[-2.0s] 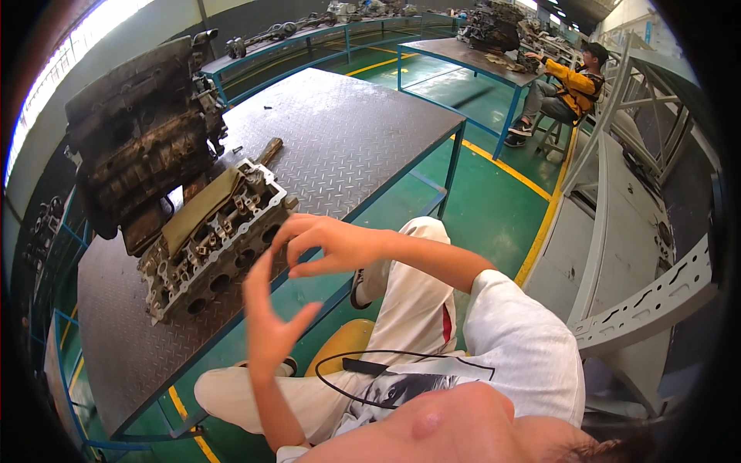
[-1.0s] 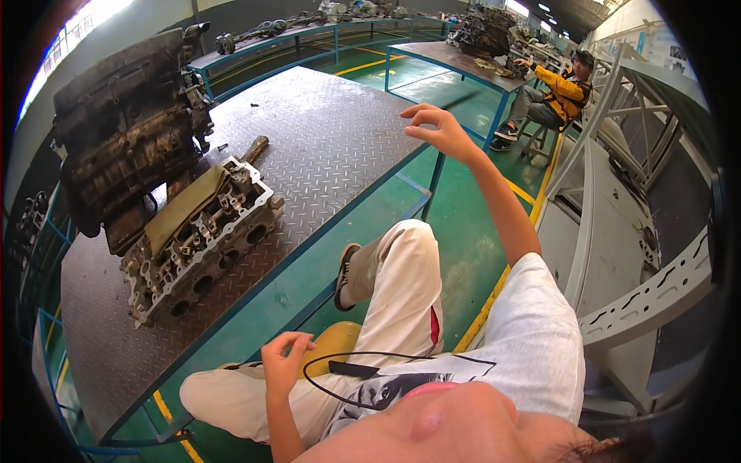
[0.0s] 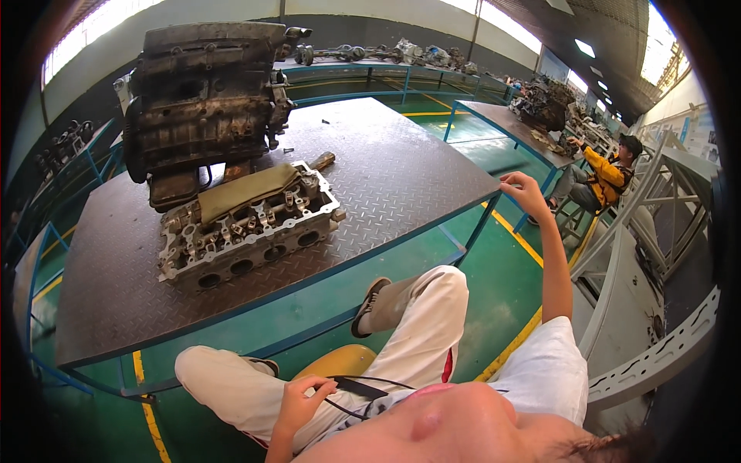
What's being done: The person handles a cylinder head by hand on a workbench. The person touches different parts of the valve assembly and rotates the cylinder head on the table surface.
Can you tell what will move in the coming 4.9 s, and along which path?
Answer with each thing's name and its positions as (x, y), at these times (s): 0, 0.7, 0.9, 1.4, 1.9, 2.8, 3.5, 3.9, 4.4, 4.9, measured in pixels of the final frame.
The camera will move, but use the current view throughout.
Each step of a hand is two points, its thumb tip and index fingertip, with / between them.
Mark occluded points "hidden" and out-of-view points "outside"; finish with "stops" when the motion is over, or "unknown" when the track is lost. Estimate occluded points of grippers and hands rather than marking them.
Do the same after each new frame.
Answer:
left hand: (332, 385)/(332, 385) (389, 283)/(382, 269) (364, 304)/(364, 304) (311, 354)/(313, 353) (312, 360)/(310, 357) (324, 360)/(322, 357) (347, 372)/(343, 369) (345, 374)/(343, 372) (343, 375)/(341, 374) (351, 369)/(351, 372)
right hand: (503, 186)/(504, 187) (393, 246)/(393, 239) (407, 215)/(410, 209) (471, 174)/(473, 173) (484, 164)/(484, 164) (492, 154)/(494, 157) (520, 162)/(520, 165) (525, 159)/(524, 160) (523, 153)/(523, 151) (532, 144)/(530, 140)

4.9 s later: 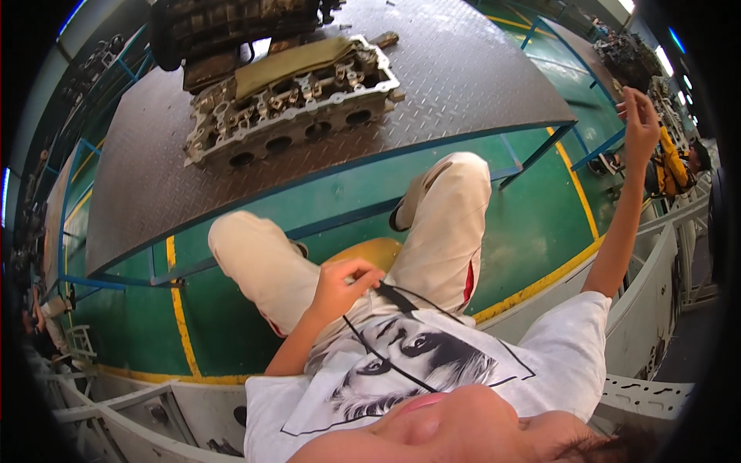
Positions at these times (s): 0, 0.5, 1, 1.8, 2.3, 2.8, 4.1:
left hand: (377, 271)/(376, 273) (376, 245)/(378, 238) (389, 245)/(388, 241) (305, 215)/(306, 215) (205, 190)/(209, 193) (194, 176)/(198, 175) (194, 179)/(196, 181)
right hand: (629, 93)/(627, 88) (624, 85)/(624, 84) (634, 93)/(634, 92) (561, 72)/(559, 73) (445, 80)/(443, 85) (425, 102)/(423, 106) (415, 98)/(416, 104)

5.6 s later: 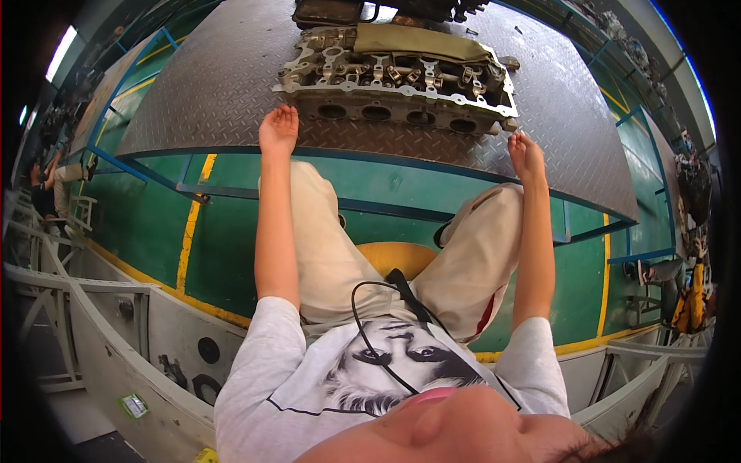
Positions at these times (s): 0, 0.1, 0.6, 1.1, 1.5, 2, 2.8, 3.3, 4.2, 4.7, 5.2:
left hand: (275, 110)/(278, 108) (273, 108)/(277, 106) (268, 103)/(272, 100) (269, 110)/(273, 107) (265, 114)/(269, 110) (261, 123)/(265, 118) (274, 112)/(280, 108) (274, 109)/(280, 104) (272, 117)/(280, 114) (269, 115)/(274, 113) (269, 116)/(273, 114)
right hand: (520, 131)/(517, 133) (518, 125)/(515, 125) (513, 121)/(508, 120) (512, 127)/(506, 125) (518, 128)/(513, 127) (511, 137)/(509, 141) (524, 136)/(520, 136) (518, 132)/(514, 129) (519, 144)/(518, 147) (531, 134)/(527, 138) (519, 133)/(516, 139)

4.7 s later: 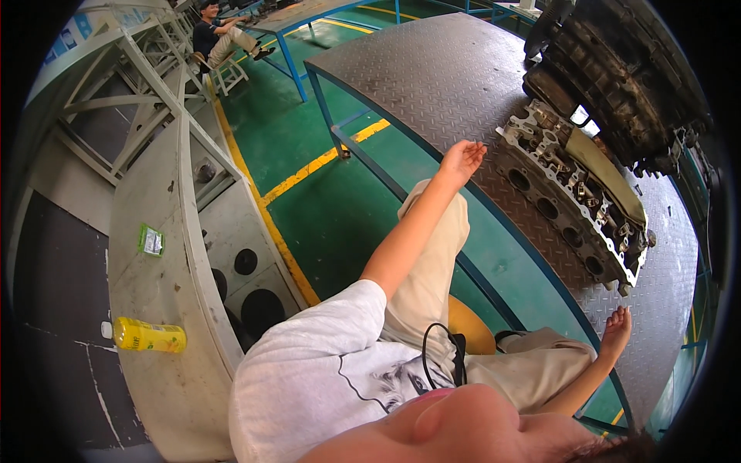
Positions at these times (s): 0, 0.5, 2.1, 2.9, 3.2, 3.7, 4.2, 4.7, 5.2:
right hand: (628, 308)/(624, 309) (621, 301)/(617, 304) (622, 311)/(619, 315) (610, 311)/(607, 316) (611, 311)/(607, 316) (622, 302)/(618, 303) stops

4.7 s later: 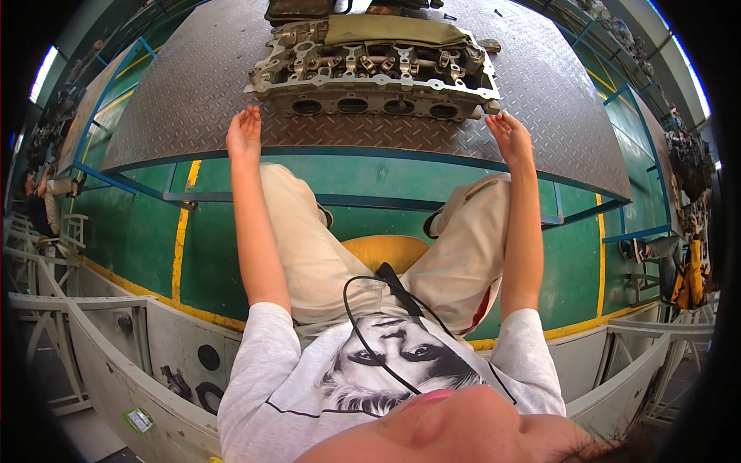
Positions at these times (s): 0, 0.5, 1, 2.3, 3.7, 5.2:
left hand: (242, 113)/(247, 110) (243, 115)/(247, 113) (232, 117)/(238, 114) (342, 168)/(333, 175) (264, 109)/(256, 121) (270, 108)/(265, 125)
right hand: (504, 113)/(501, 116) (501, 113)/(496, 117) (508, 116)/(504, 121) (546, 140)/(541, 142) (508, 112)/(504, 115) (526, 115)/(519, 115)

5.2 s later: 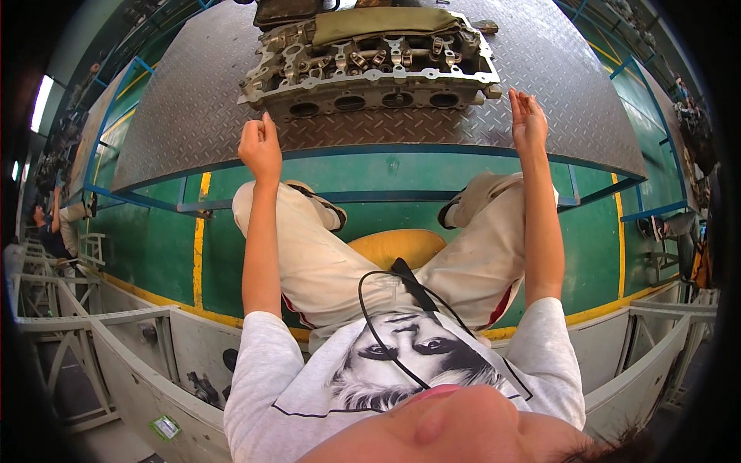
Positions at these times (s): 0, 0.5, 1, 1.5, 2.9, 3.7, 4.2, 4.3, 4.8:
left hand: (268, 115)/(265, 132) (243, 102)/(241, 121) (282, 33)/(270, 53) outside (171, 123)/(160, 159) (220, 179)/(211, 195) (436, 192)/(411, 145) (433, 187)/(416, 157) (385, 152)/(378, 170)
right hand: (532, 97)/(525, 97) (538, 101)/(533, 103) (493, 46)/(489, 47) (434, 20)/(437, 31) (366, 201)/(359, 190) (410, 119)/(397, 127) (397, 177)/(398, 178) (397, 171)/(397, 174) (419, 134)/(418, 138)

